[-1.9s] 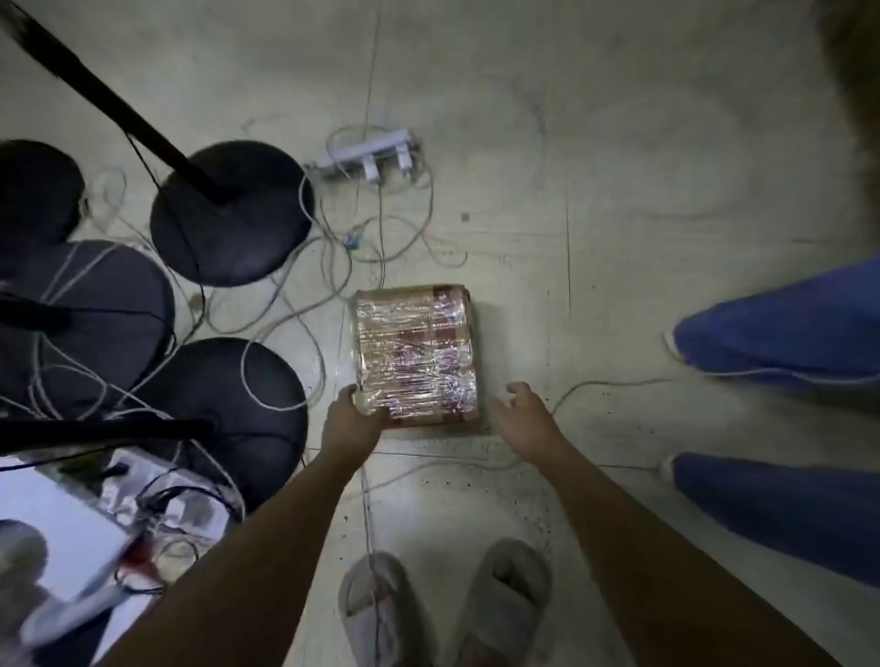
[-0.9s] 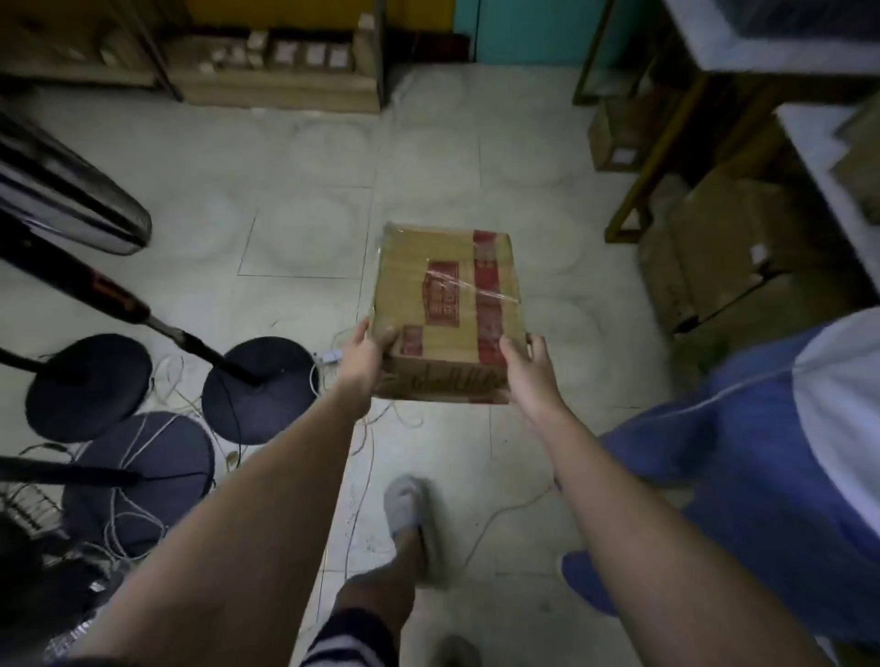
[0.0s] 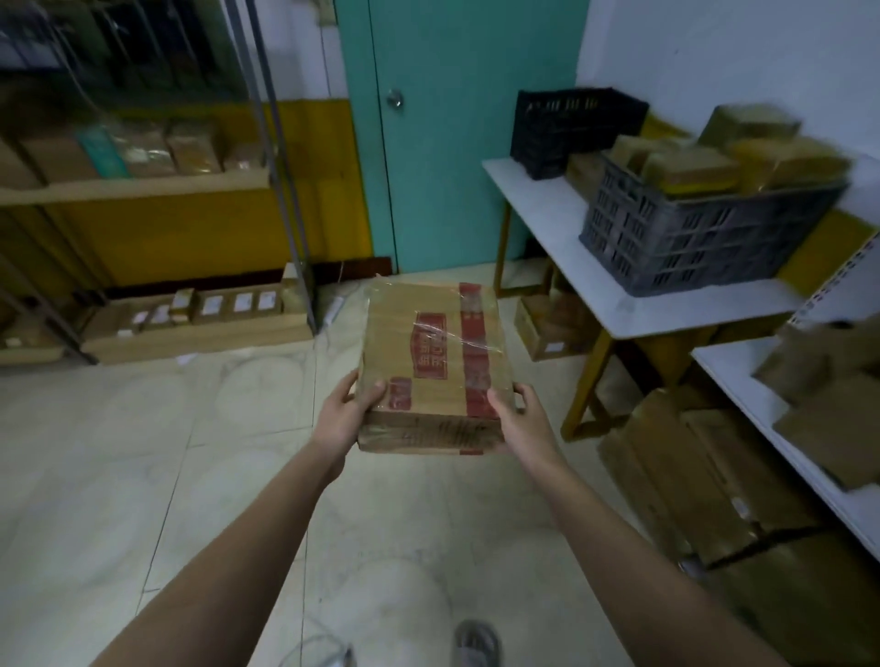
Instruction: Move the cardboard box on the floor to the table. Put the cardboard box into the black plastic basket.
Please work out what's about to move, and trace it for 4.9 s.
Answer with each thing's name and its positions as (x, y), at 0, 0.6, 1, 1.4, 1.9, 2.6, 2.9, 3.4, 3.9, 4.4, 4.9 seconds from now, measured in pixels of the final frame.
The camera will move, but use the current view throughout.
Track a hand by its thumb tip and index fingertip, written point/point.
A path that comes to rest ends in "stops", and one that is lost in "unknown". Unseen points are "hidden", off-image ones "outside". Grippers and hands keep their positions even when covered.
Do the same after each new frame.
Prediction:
cardboard box with red tape: (433, 366) (427, 218) (418, 159) (455, 137) (492, 134) (528, 157) (543, 163) (550, 161) (551, 133) (565, 103) (577, 69)
left hand: (385, 379)/(372, 365) (392, 221)/(378, 222) (388, 157)/(380, 159) (429, 133)/(421, 137) (470, 131)/(468, 130) (515, 155)/(519, 155) (530, 162)/(537, 161) (538, 162)/(544, 160) (536, 131)/(544, 138) (568, 79)/(578, 84) (584, 46)/(595, 60)
right hand: (490, 385)/(497, 386) (466, 228)/(479, 227) (447, 164)/(459, 175) (480, 140)/(487, 156) (512, 139)/(517, 156) (537, 164)/(542, 183) (549, 169)/(557, 187) (554, 167)/(561, 186) (564, 149)/(559, 156) (588, 116)/(578, 133) (594, 71)/(599, 82)

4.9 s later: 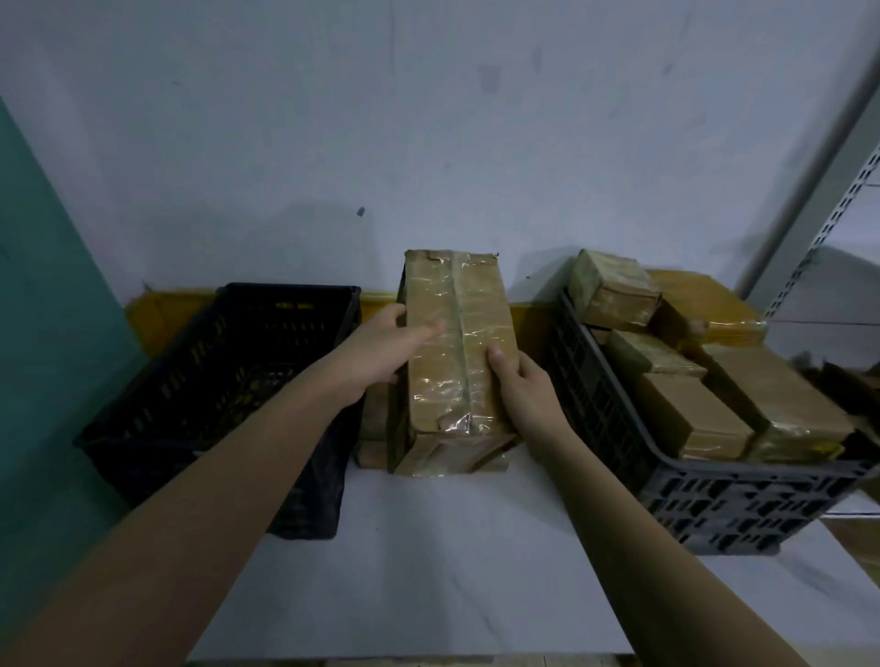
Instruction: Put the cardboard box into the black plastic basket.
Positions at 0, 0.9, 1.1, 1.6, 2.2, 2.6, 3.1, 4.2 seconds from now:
cardboard box with red tape: (454, 362) (428, 318) (438, 321) (463, 308) (400, 267) (270, 269) (265, 352) (260, 367)
left hand: (456, 315)/(430, 313) (385, 306)/(353, 285) (384, 311)/(364, 303) (413, 330)/(406, 297) (255, 271)/(257, 263) (165, 335)/(152, 329) (168, 350)/(164, 334) (172, 371)/(178, 333)
right hand: (493, 344)/(484, 350) (511, 316)/(537, 301) (536, 320)/(517, 321) (530, 319)/(533, 322) (456, 284)/(462, 276) (317, 271)/(334, 279) (293, 338)/(318, 340) (256, 421)/(242, 376)

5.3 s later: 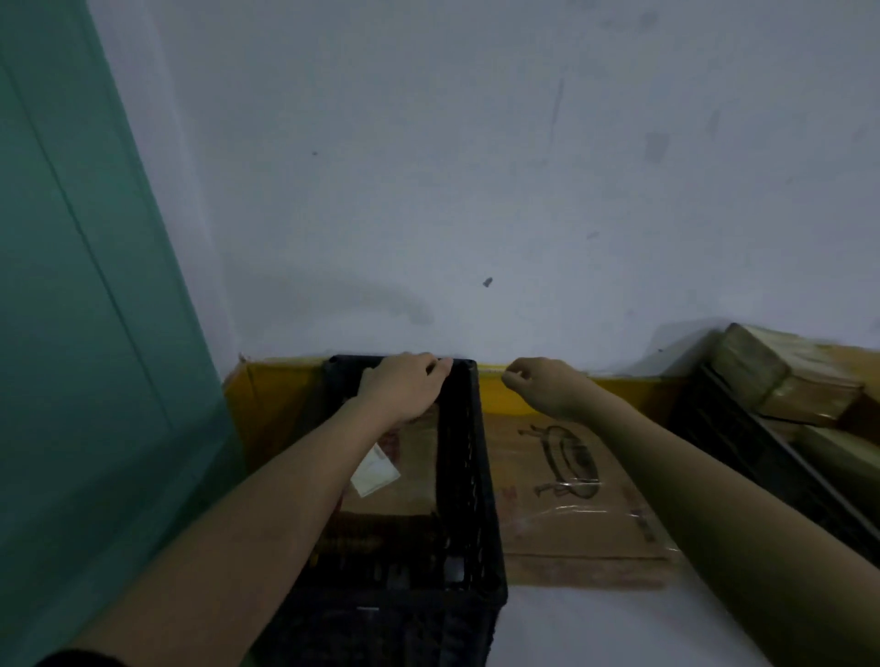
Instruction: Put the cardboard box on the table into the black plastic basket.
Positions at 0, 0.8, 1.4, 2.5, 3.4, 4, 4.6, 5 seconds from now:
flat cardboard box with grill drawing: (571, 495) (580, 487) (576, 490) (739, 567) (662, 579) (679, 600) (756, 445) outside
left hand: (448, 355)/(438, 368) (547, 510)/(519, 484) (535, 527)/(496, 495) (754, 564)/(665, 519) (639, 529)/(568, 476) (653, 536)/(545, 489) (639, 447)/(571, 398) (824, 484)/(624, 393)
right hand: (501, 371)/(505, 372) (635, 487)/(651, 489) (641, 512)/(638, 509) (788, 585)/(794, 532) (706, 569)/(671, 544) (728, 567)/(680, 580) (827, 487)/(755, 499) outside/(808, 473)

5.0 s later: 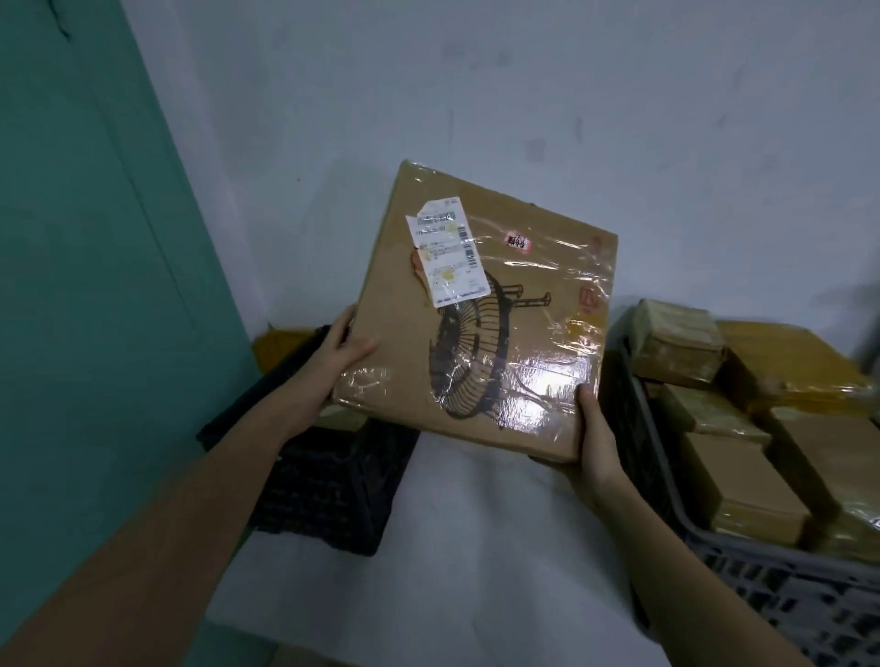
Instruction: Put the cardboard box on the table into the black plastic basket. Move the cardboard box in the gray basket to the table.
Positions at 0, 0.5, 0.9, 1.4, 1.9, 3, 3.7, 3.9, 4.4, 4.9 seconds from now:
flat cardboard box with grill drawing: (478, 314) (482, 320) (406, 321) (293, 298) (280, 363) (313, 384) (297, 381) stops
left hand: (388, 337)/(367, 309) (409, 356)/(377, 331) (331, 379)/(312, 354) (208, 339)/(182, 315) (213, 350)/(211, 373) (244, 351)/(246, 334) (347, 302)/(355, 295) (385, 297)/(393, 288) (597, 313)/(583, 297) (699, 368)/(667, 338)
right hand: (580, 385)/(554, 390) (592, 373)/(570, 372) (528, 369)/(525, 369) (403, 420)/(425, 419) (366, 419)/(371, 428) (372, 421)/(375, 429) (396, 342)/(423, 334) (441, 337)/(470, 327) (668, 360)/(685, 357) (788, 390)/(811, 383)

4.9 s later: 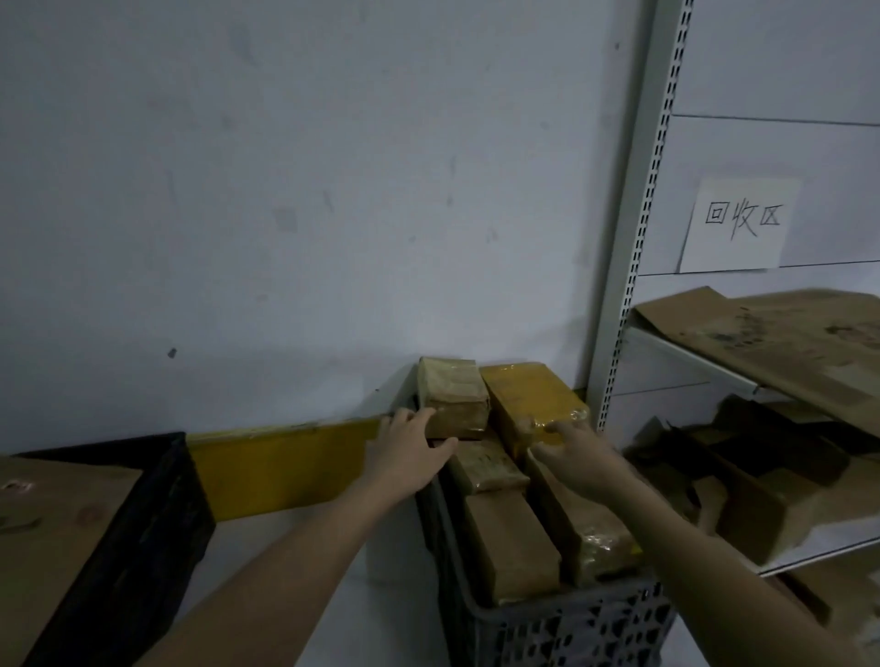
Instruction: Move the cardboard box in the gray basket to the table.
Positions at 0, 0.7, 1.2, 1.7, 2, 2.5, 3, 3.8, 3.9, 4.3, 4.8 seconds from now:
small pale taped box: (452, 397) (457, 393) (458, 389) (414, 332) (340, 373) (216, 443) (223, 548) (217, 612) (217, 596) (216, 545) (219, 534)
yellow taped box: (533, 404) (532, 410) (533, 404) (498, 338) (441, 362) (332, 411) (329, 515) (304, 562) (303, 557) (293, 520) (294, 513)
left hand: (459, 436)/(432, 406) (468, 382)/(440, 368) (464, 380)/(438, 359) (420, 333)/(372, 310) (350, 382)/(291, 357) (216, 446)/(156, 430) (220, 545)/(180, 533) outside/(235, 634) outside/(229, 617) (229, 595)/(227, 547) (225, 589)/(229, 540)
right hand: (526, 442)/(543, 426) (534, 392)/(569, 396) (539, 384)/(570, 387) (522, 324)/(537, 323) (470, 350)/(484, 348) (344, 393)/(376, 387) (326, 497)/(370, 489) (265, 599)/(287, 556) (264, 590)/(286, 550) (254, 548)/(275, 516) (254, 541)/(278, 512)

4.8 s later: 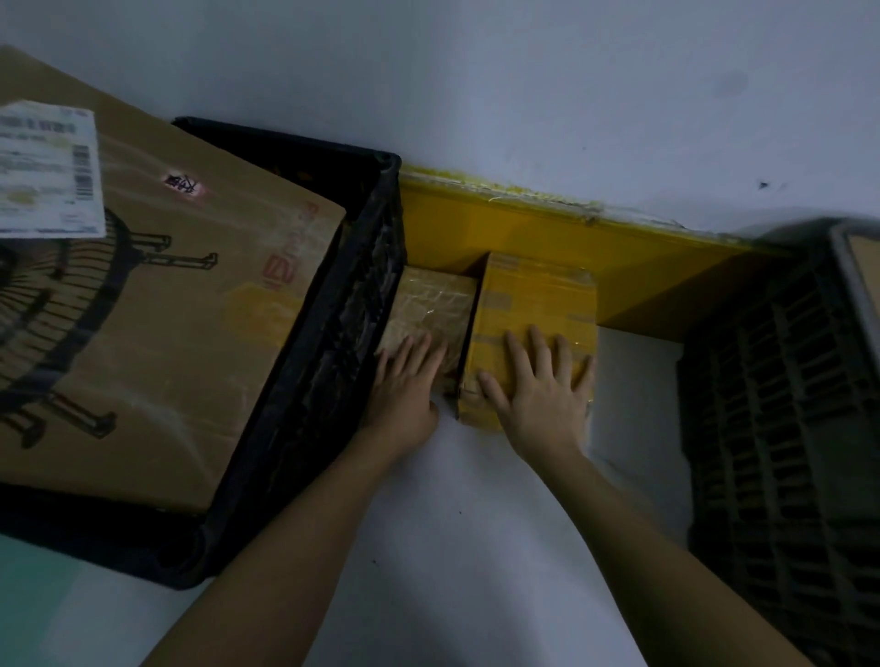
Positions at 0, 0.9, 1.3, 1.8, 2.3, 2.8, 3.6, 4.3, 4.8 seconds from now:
small pale taped box: (429, 326) (444, 357) stops
yellow taped box: (531, 341) (532, 366) stops
left hand: (430, 394)/(439, 337) (519, 337)/(498, 296) (734, 360)/(674, 302) outside outside outside outside outside outside
right hand: (484, 373)/(511, 333) (582, 338)/(597, 330) (837, 404)/(811, 393) outside outside outside outside outside outside

